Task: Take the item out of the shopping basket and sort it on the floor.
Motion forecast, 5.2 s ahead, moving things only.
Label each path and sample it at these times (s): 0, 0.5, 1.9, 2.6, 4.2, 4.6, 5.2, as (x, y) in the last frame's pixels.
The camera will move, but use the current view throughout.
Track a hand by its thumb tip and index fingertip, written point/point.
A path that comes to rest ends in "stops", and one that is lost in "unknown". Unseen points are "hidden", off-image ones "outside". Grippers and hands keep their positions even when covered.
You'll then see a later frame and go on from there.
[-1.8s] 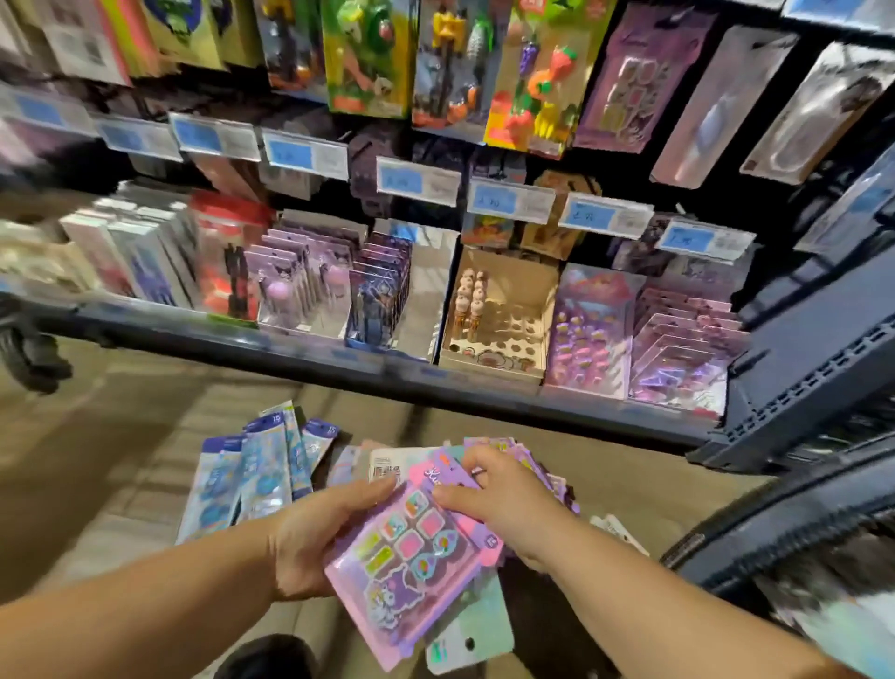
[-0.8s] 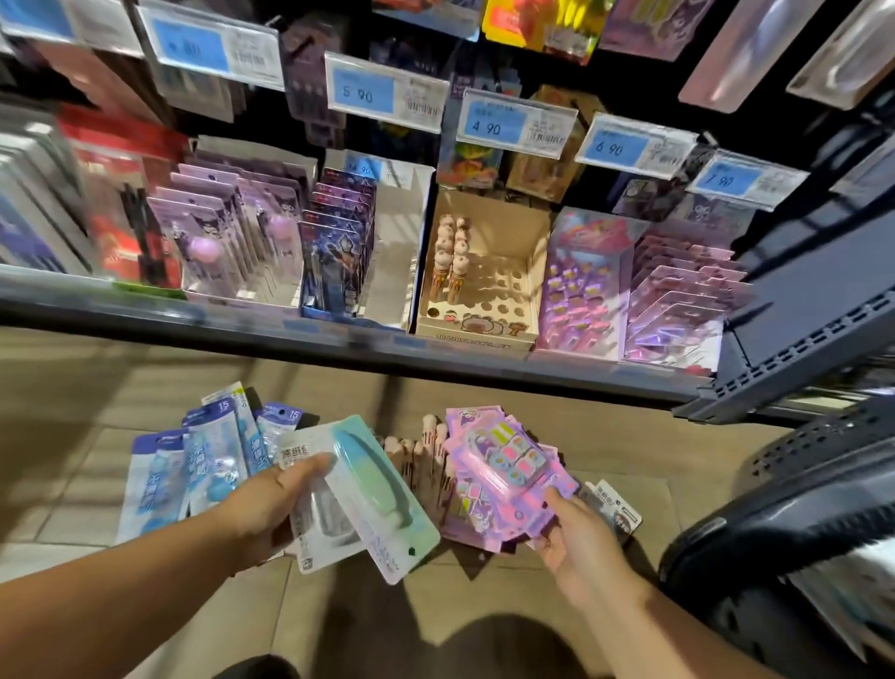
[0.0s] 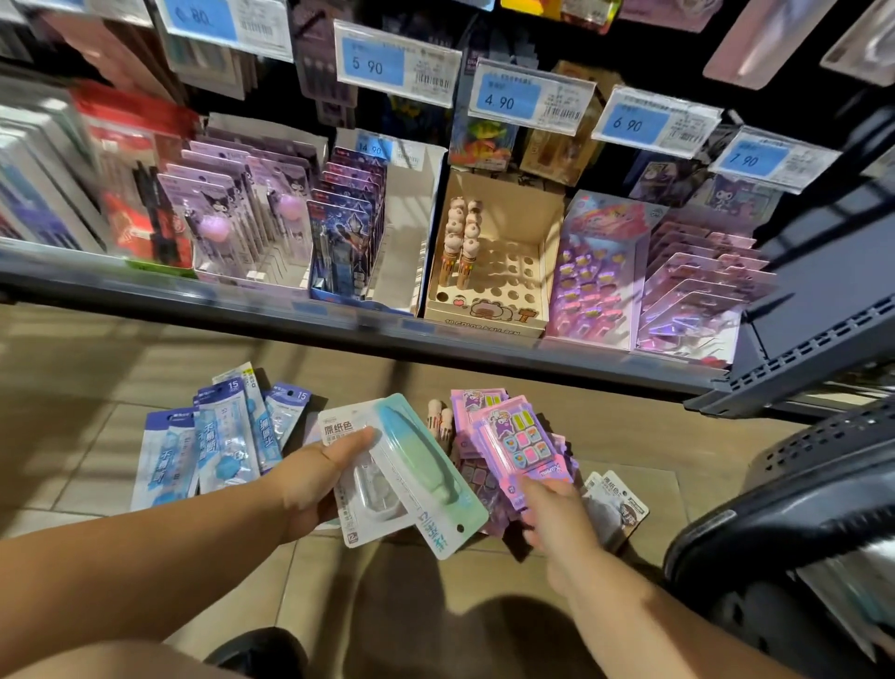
green-blue pen-shaped blister pack: (424, 472) (454, 541) (309, 459) stops
white correction tape pack: (364, 483) (350, 543) (303, 534) (551, 572) (656, 576) stops
black shopping basket: (797, 560) (797, 560) (797, 560) (797, 560) outside outside outside
left hand: (377, 435)/(385, 449) (371, 517)/(368, 514) (315, 553)/(326, 517) (402, 576)/(405, 565) (811, 570)/(777, 497) (807, 566)/(776, 494) (797, 570)/(780, 503)
right hand: (516, 481)/(517, 487) (455, 565)/(464, 553) (349, 554)/(360, 546) (535, 614)/(547, 609) (800, 565)/(839, 554) (780, 556)/(853, 541) (846, 564)/(828, 555)

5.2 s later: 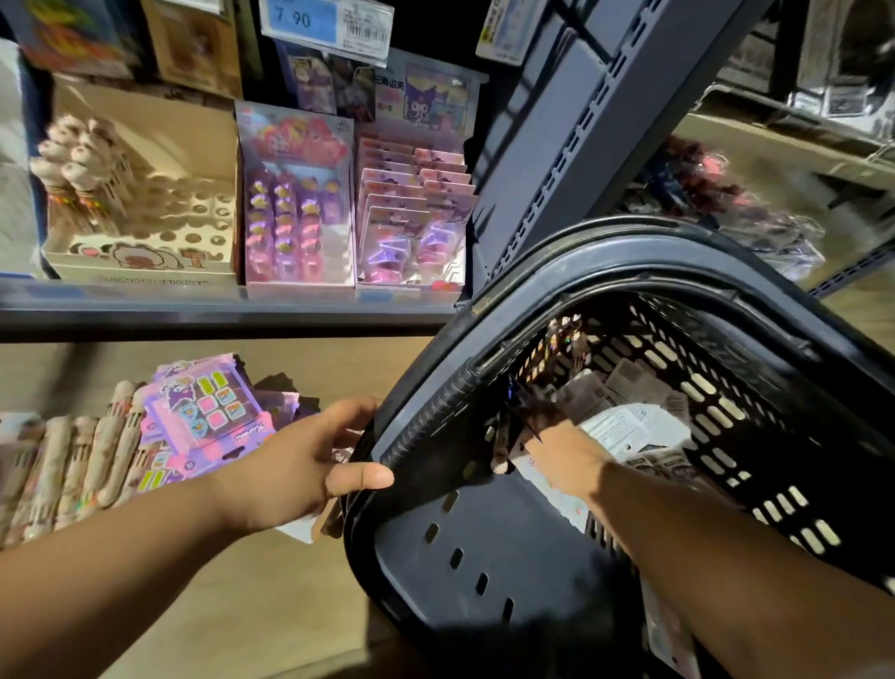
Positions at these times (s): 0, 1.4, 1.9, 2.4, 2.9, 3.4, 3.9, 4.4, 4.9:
black shopping basket: (622, 469) (607, 446) (605, 448) (630, 476) (655, 515) (493, 445) stops
pink eraser packs: hidden hidden (546, 433) (566, 484) (572, 535) outside (172, 656) outside outside
pale pink pen-shaped blister pack: hidden hidden hidden hidden (541, 429) (678, 561) outside outside outside
green-blue pen-shaped blister pack: hidden hidden hidden (592, 541) (594, 630) outside outside outside outside
blue-topped ruler packs: hidden hidden hidden hidden (532, 402) (531, 465) (186, 260) outside outside
left hand: (391, 473)/(402, 407) (406, 475)/(409, 406) (402, 471)/(408, 403) (402, 469)/(411, 410) (398, 467)/(410, 404) (432, 507)/(403, 484) (107, 368)/(270, 438) outside outside
right hand: (544, 451)/(540, 446) (551, 458)/(573, 445) (554, 446)/(571, 453) (543, 461)/(565, 431) (566, 514)/(588, 508) (533, 669)/(504, 604) (121, 628)/(196, 467) outside outside

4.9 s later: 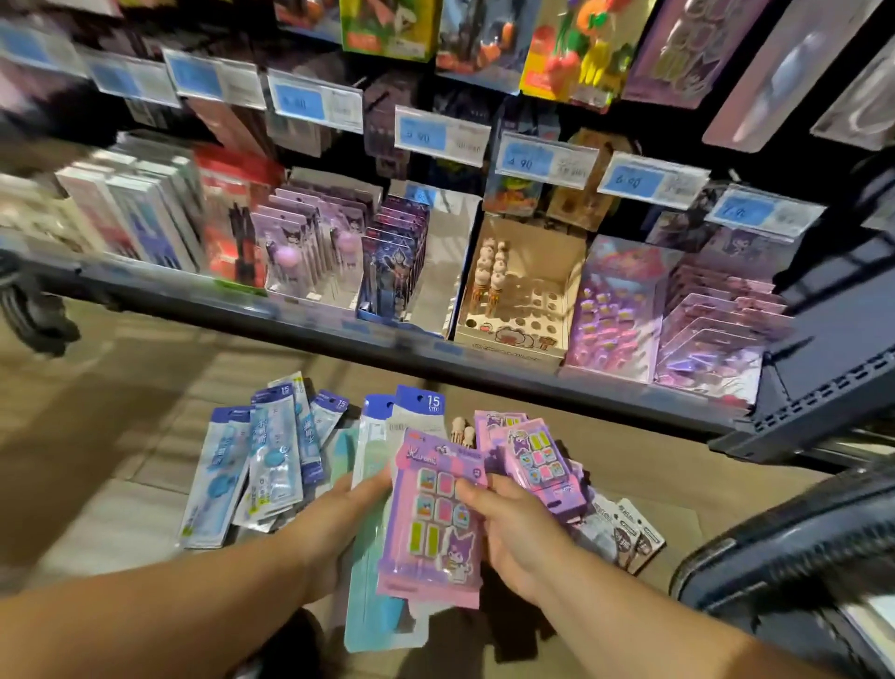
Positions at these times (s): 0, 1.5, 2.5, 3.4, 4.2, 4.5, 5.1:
pink eraser packs: (436, 518) (523, 483) (534, 474) stops
pale pink pen-shaped blister pack: (413, 430) (444, 464) (407, 480) (447, 498) (414, 507) (364, 472) (354, 430)
green-blue pen-shaped blister pack: (375, 574) (405, 446) (349, 479) (358, 496) (288, 472) (261, 475) (300, 487)
blue-topped ruler packs: (401, 413) (427, 400) (393, 399) (410, 420) (317, 391) (280, 392) (341, 410)
left hand: (400, 470)/(404, 485) (423, 458)/(428, 459) (399, 451)/(401, 455) (420, 450)/(425, 452) (333, 424)/(339, 429) (296, 424)/(304, 421) (357, 437)/(368, 442)
right hand: (451, 489)/(443, 484) (544, 466)/(535, 464) (551, 457)/(582, 467) (441, 489)/(448, 457) (400, 489)/(432, 498) (367, 491)/(415, 465) (326, 512)/(362, 485)

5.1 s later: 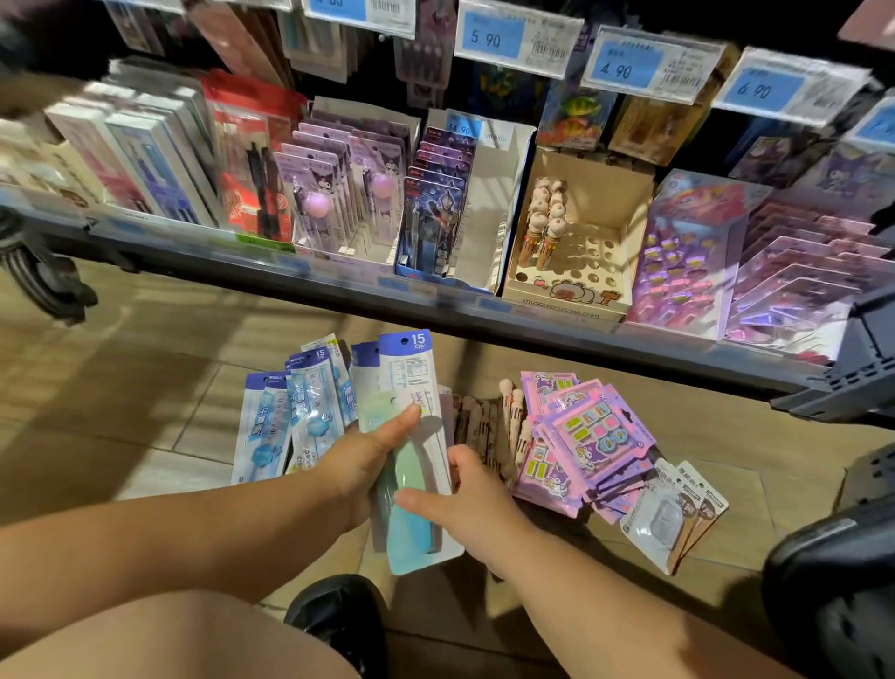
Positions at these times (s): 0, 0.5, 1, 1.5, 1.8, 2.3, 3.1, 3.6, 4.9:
green-blue pen-shaped blister pack: (408, 490) (436, 493) (455, 490) (390, 422) stops
blue-topped ruler packs: (399, 378) (397, 434) (329, 452) (385, 472) (421, 460) (476, 458) (467, 454) (426, 459) (323, 428)
white correction tape pack: hidden hidden hidden hidden hidden (443, 404) (398, 393) (327, 399) (246, 414)
left hand: (421, 408)/(427, 412) (402, 389)/(424, 414) (318, 394)/(322, 404) (376, 420)/(385, 437) (413, 404)/(435, 430) (459, 404)/(490, 412) (454, 420)/(457, 399) (378, 432)/(389, 419) (291, 401)/(305, 410)
right hand: (393, 490)/(424, 458) (432, 504)/(438, 440) (444, 496)/(460, 458) (432, 472)/(447, 466) (423, 498)/(450, 442) (451, 508)/(483, 428) (452, 469)/(454, 447) (416, 476)/(411, 459) (269, 525)/(299, 448)

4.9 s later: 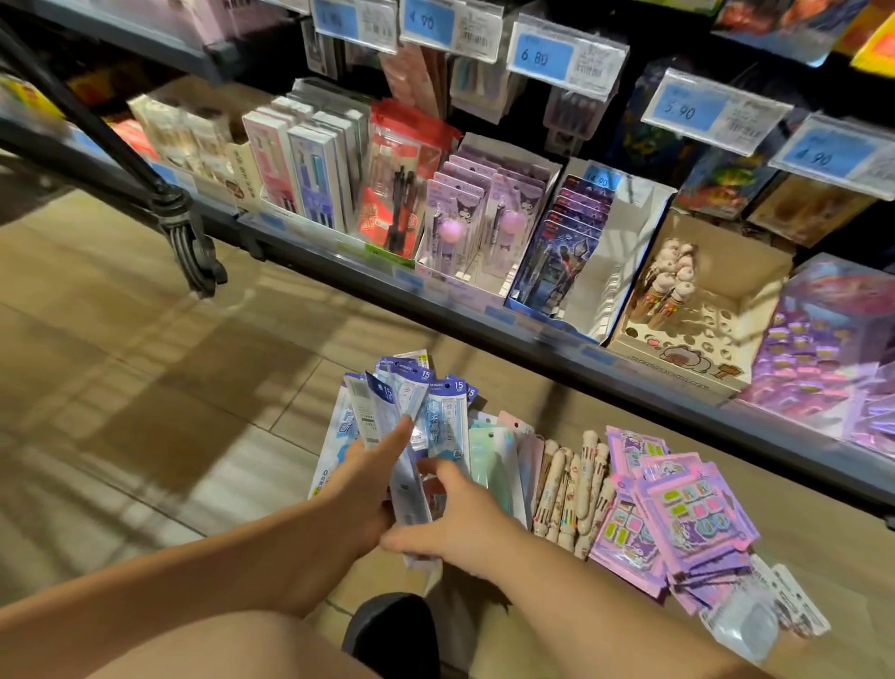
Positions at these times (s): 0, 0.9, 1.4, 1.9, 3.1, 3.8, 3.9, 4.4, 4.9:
blue-topped ruler packs: (408, 441) (386, 412) (386, 412) (386, 412) (386, 412) (386, 412) (386, 412) hidden hidden
white correction tape pack: (366, 417) (449, 433) (552, 494) (618, 564) (692, 614) (762, 617) (784, 621) (778, 602) (778, 602)
left hand: (413, 415)/(414, 424) (476, 466)/(430, 422) (526, 499)/(506, 458) (610, 536)/(600, 529) (678, 610)/(688, 607) (759, 629)/(736, 630) (803, 634)/(793, 642) outside outside
right hand: (384, 533)/(410, 462) (476, 421)/(457, 438) (594, 518)/(587, 504) (670, 593)/(668, 579) outside/(708, 676) outside outside outside outside

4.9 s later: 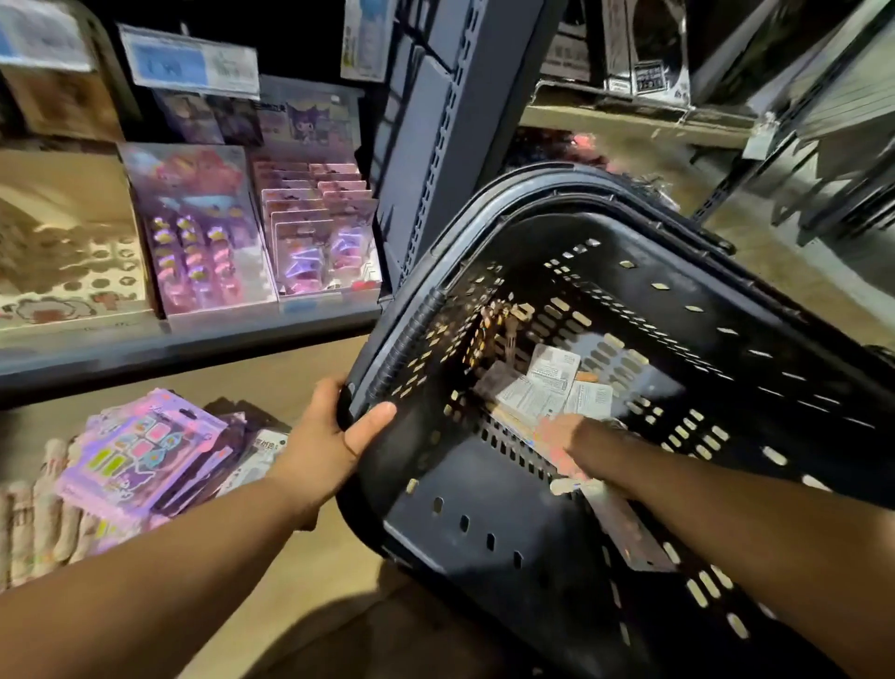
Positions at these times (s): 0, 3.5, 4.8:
black shopping basket: (608, 427) (595, 424) (573, 417)
pink-green pen-shaped blister pack: (626, 525) (604, 455) (451, 487)
beige multicolor pens: (571, 483) (530, 427) (405, 539)
left hand: (389, 404)/(370, 380) (415, 438)/(394, 392) (467, 479)/(443, 476)
right hand: (552, 434)/(545, 443) (573, 433)/(571, 447) (435, 415)/(413, 431)

